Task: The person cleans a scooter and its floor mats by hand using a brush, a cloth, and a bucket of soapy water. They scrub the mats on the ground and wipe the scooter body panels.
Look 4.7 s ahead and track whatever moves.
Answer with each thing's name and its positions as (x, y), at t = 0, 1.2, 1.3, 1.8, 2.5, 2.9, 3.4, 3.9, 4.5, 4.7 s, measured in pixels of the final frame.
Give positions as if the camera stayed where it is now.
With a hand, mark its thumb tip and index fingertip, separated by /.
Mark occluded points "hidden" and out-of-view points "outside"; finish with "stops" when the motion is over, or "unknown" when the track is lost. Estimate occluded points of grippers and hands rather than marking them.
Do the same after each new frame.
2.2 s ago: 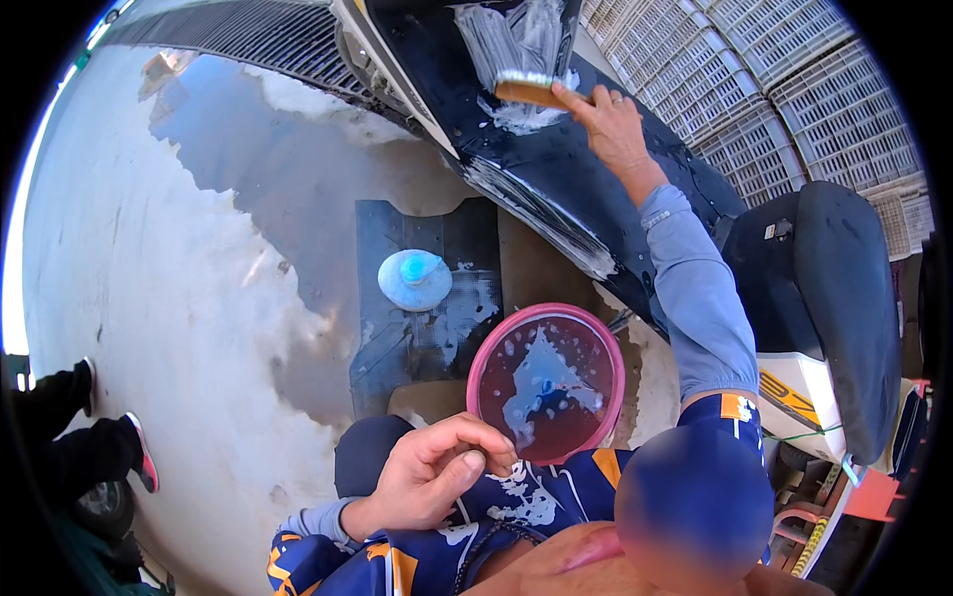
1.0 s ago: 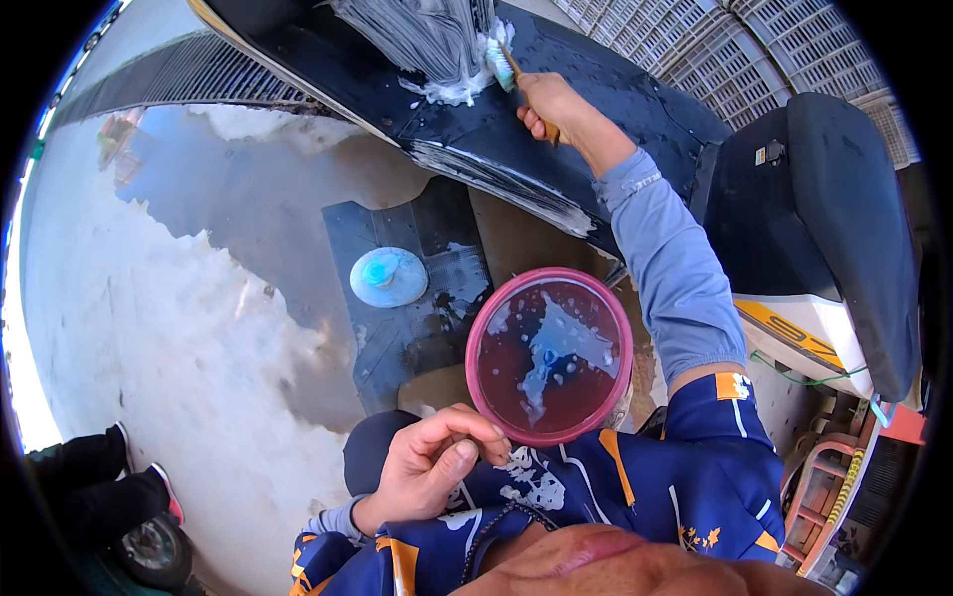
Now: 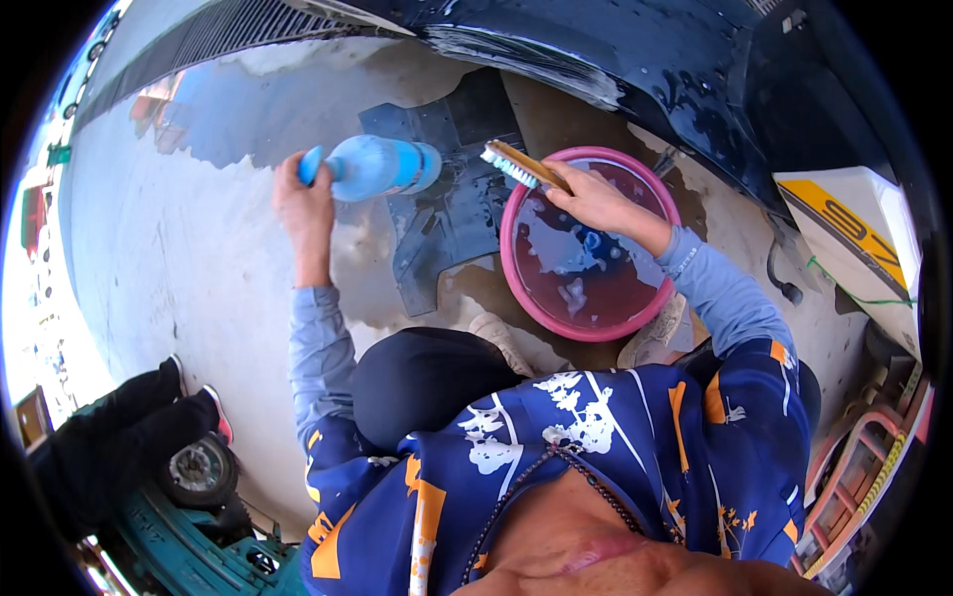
wooden scrub brush: (527, 167) (615, 89) (518, 33) (540, 68) (570, 92) (594, 104) (454, 43) (532, 76) (454, 47) (586, 93)
blue pump soap bottle: (375, 167) (309, 251) stops
left hand: (323, 165)/(309, 156) (486, 282)/(489, 272) (503, 290)/(503, 278) (520, 302)/(517, 286) (527, 320)/(526, 303) (522, 320)/(522, 305) (523, 321)/(523, 308) (518, 321)/(518, 308) stops
right hand: (549, 190)/(546, 159) (630, 89)/(642, 72) (554, 32)/(548, 13) (564, 56)/(524, 63) (587, 86)/(565, 89) (614, 100)/(587, 99) (508, 48)/(479, 53) (541, 75)/(531, 69) (470, 46)/(468, 46) (598, 104)/(601, 100)

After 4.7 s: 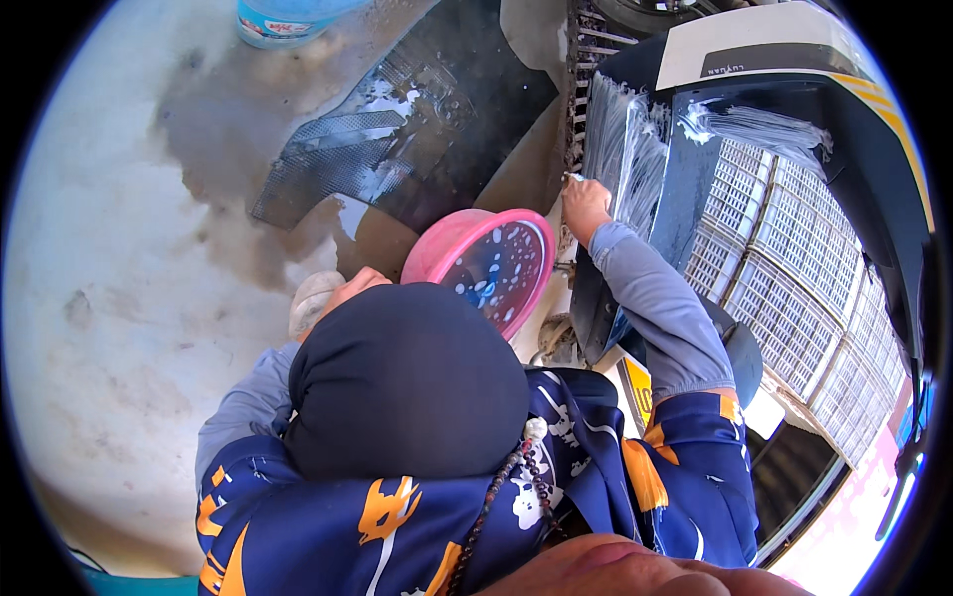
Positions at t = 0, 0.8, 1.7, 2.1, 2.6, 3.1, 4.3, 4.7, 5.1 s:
wooden scrub brush: (572, 182) (587, 207) (657, 146) (657, 151) (661, 114) (643, 154) (611, 104) (605, 69) (582, 86)
right hand: (571, 198)/(572, 196) (598, 221)/(584, 197) (666, 170)/(664, 136) (665, 179)/(669, 146) (667, 142)/(670, 111) (651, 184)/(651, 149) (627, 127)/(612, 98) (617, 89)/(611, 68) (593, 107)/(591, 99)

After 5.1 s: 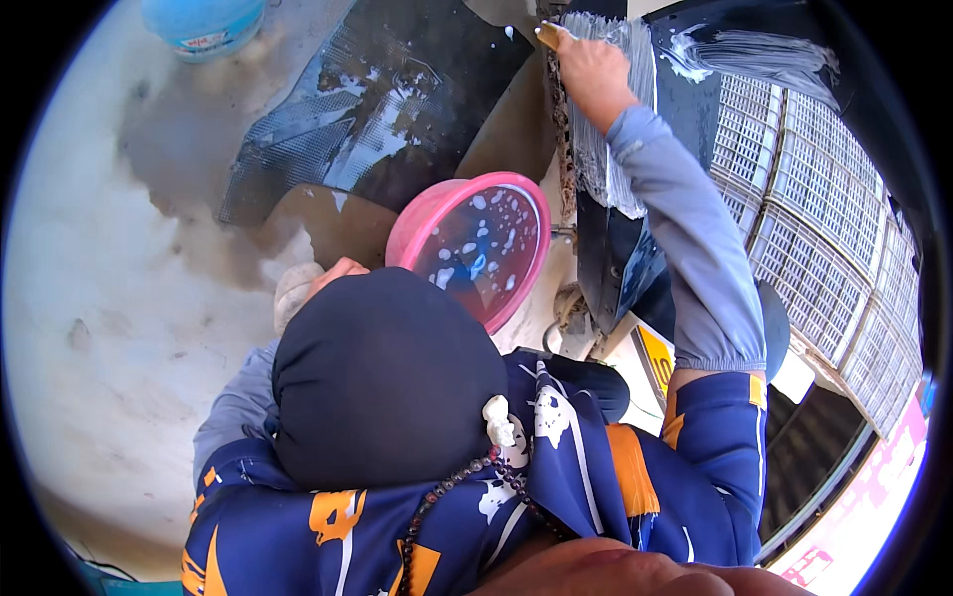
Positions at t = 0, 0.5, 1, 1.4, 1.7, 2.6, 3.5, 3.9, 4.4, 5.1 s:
wooden scrub brush: (554, 37) (559, 207) (496, 164) stops
blue cloth: (472, 267) (472, 267) (472, 267) (469, 272) (570, 308) (558, 289) (810, 266) (801, 88) (720, 68) (764, 106)
right hand: (571, 60)/(569, 52) (540, 231)/(552, 193) (510, 220)/(507, 212) (449, 246)/(446, 226) (533, 256)/(522, 241) (537, 211)/(512, 210) (818, 244)/(823, 223) (849, 125)/(850, 118) (747, 65)/(718, 40) (760, 78)/(767, 87)

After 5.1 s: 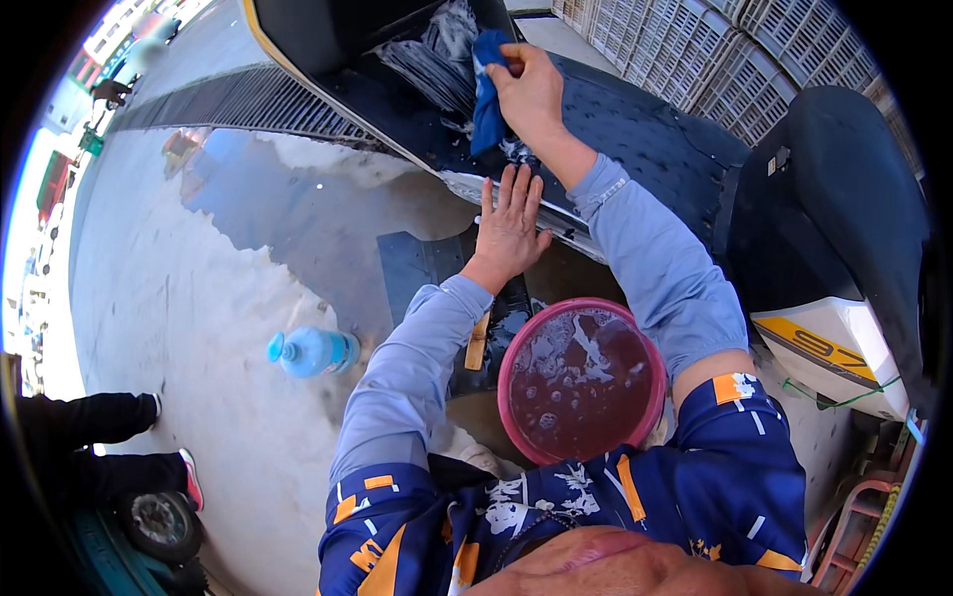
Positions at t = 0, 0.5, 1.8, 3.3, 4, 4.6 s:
blue cloth: (488, 92) (481, 123) (522, 110) (593, 368) (595, 361) (593, 380)
left hand: (548, 233)/(536, 179) (550, 231)/(540, 177) (493, 308)/(502, 284) (582, 378)/(572, 334) (594, 381)/(581, 347) (587, 380)/(568, 361)
right hand: (489, 66)/(507, 48) (480, 117)/(488, 93) (530, 118)/(518, 100) (595, 367)/(593, 335) (594, 327)/(582, 339) (587, 346)/(585, 355)

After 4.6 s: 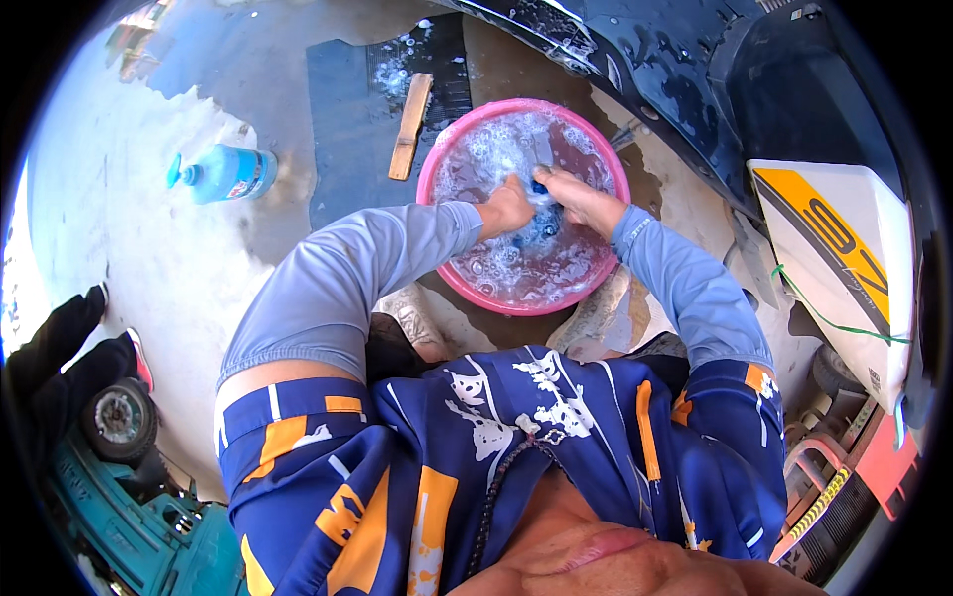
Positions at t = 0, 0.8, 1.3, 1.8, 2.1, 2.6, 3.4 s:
blue cloth: (539, 209) (542, 189) (546, 175) (542, 166) (533, 164) (458, 69) hidden
left hand: (531, 207)/(512, 184) (539, 153)/(533, 152) (537, 188)/(540, 149) (548, 167)/(542, 141) (541, 145)/(542, 137) (398, 47)/(397, 41) (363, 124)/(375, 117)
right hand: (535, 167)/(533, 179) (549, 142)/(534, 154) (548, 133)/(522, 155) (537, 121)/(527, 128) (531, 120)/(517, 128) (474, 62)/(494, 51) unknown

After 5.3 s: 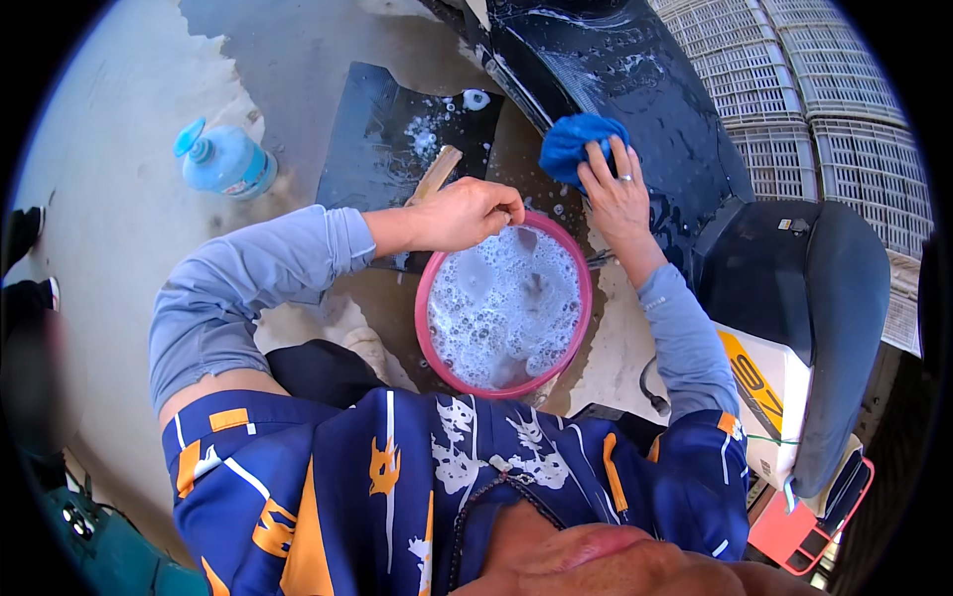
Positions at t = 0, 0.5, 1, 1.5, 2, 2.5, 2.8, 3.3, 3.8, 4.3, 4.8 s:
blue cloth: (581, 148) (488, 71) (578, 195) (527, 277) (539, 276) (538, 290) (531, 300) (513, 288) (555, 287) (529, 283) (518, 300)
left hand: (504, 218)/(513, 220) (499, 236)/(510, 234) (501, 273)/(510, 273) (500, 303)/(516, 251) (523, 292)/(530, 270) (540, 291)/(548, 265) (539, 274)/(529, 272) (496, 288)/(501, 274) (553, 303)/(565, 277) (531, 268)/(507, 268) (508, 311)/(516, 277)
right hand: (590, 181)/(585, 168) (500, 96)/(495, 83) (580, 226)/(582, 216) (541, 303)/(525, 275) (555, 244)/(529, 249) (537, 250)/(528, 259) (532, 259)/(516, 269) (524, 261)/(514, 264) (546, 248)/(531, 249) (545, 256)/(530, 257) (526, 277)/(514, 276)

